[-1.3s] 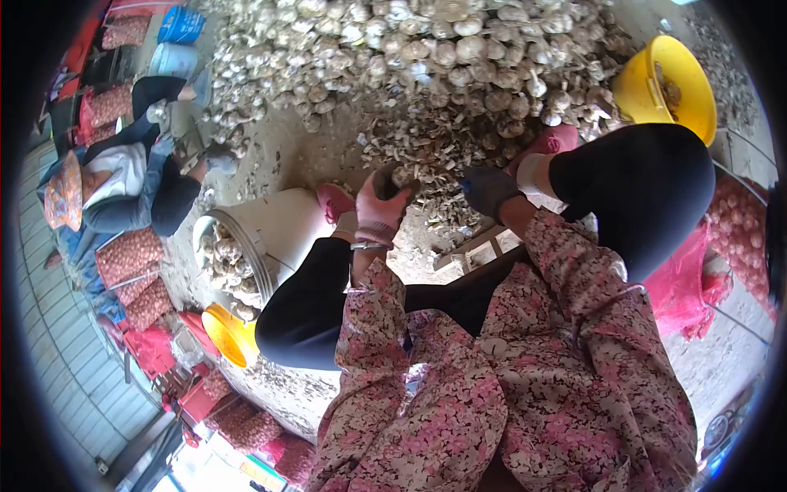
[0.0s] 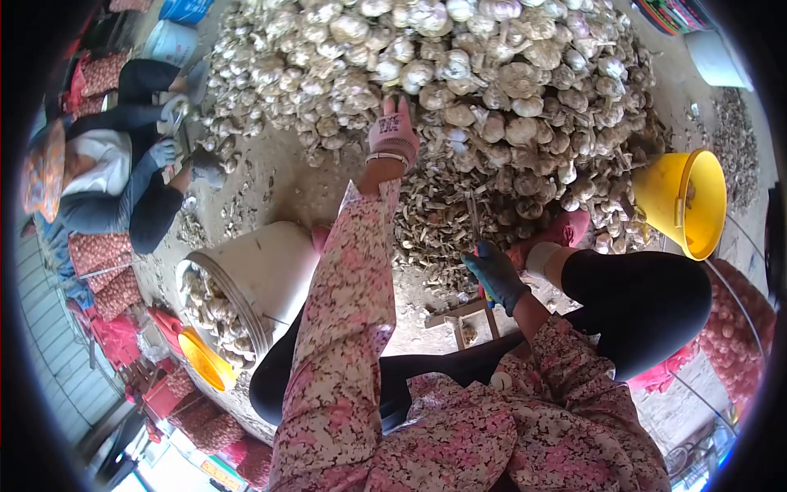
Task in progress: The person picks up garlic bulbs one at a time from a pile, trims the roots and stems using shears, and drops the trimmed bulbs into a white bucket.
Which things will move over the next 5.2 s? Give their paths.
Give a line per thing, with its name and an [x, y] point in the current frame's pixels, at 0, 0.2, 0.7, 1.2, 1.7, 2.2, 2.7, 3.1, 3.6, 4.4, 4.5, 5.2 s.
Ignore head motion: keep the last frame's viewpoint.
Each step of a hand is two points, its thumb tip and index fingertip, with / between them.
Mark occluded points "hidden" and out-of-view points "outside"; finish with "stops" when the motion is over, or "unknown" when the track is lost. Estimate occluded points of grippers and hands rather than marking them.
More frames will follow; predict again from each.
shears with blue and red handles: [476, 244] [480, 238] [466, 273] [467, 293] [485, 266] [466, 304] [448, 296] [463, 271] [478, 239] [477, 278] [482, 293] [466, 285]
garlic bulb: hidden [405, 111] [415, 237] [430, 271] [436, 271] [429, 299] [276, 312] hidden hidden hidden hidden hidden
garlic bulb: hidden hidden hidden hidden hidden hidden hidden hidden [390, 115] [445, 254] [426, 252] [424, 265]
left hand: [409, 131]/[398, 99] [409, 124]/[400, 102] [424, 252]/[407, 223] [443, 289]/[414, 259] [443, 285]/[433, 262] [414, 310]/[426, 289] [275, 322]/[273, 304] [195, 265]/[172, 257] [403, 112]/[391, 115] [433, 255]/[452, 259] [415, 252]/[433, 254] [438, 279]/[421, 252]
right hand: [462, 256]/[473, 263] [466, 253]/[479, 241] [475, 292]/[488, 251] [475, 306]/[481, 272] [491, 276]/[495, 266] [455, 327]/[457, 305] [440, 315]/[441, 319] [465, 270]/[447, 278] [466, 257]/[472, 246] [475, 294]/[485, 275] [476, 301]/[486, 286] [477, 302]/[482, 259]

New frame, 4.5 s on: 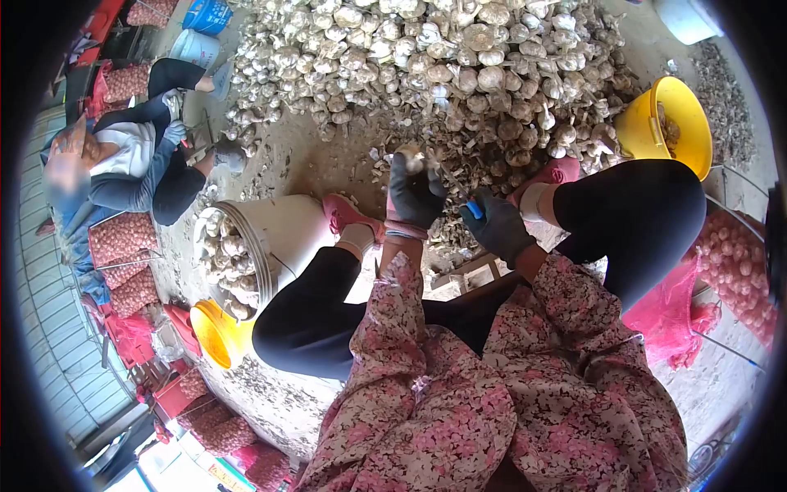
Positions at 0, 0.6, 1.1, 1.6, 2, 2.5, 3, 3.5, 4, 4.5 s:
shears with blue and red handles: [469, 204] [455, 203] [484, 202] [490, 138] [490, 157] [468, 207] [457, 210] [456, 229] [458, 226] [463, 226]
garlic bulb: [411, 159] [414, 186] [379, 187] hidden hidden hidden hidden hidden hidden hidden
garlic bulb: [491, 79] [491, 79] [491, 79] [491, 79] [450, 102] [422, 180] [395, 187] [408, 201] [417, 206] [427, 217]
left hand: [401, 158]/[417, 161] [429, 200]/[411, 174] [387, 202]/[373, 173] [211, 277]/[201, 280] [251, 235]/[260, 214] [395, 181]/[434, 180] [392, 195]/[389, 179] [430, 214]/[398, 189] [434, 219]/[406, 195] [448, 228]/[419, 205]
right hand: [464, 210]/[473, 199] [467, 218]/[466, 177] [478, 214]/[488, 204] [476, 145]/[498, 146] [481, 166]/[491, 159] [468, 226]/[476, 194] [456, 222]/[464, 186] [464, 247]/[472, 195] [469, 239]/[471, 212] [474, 241]/[475, 221]

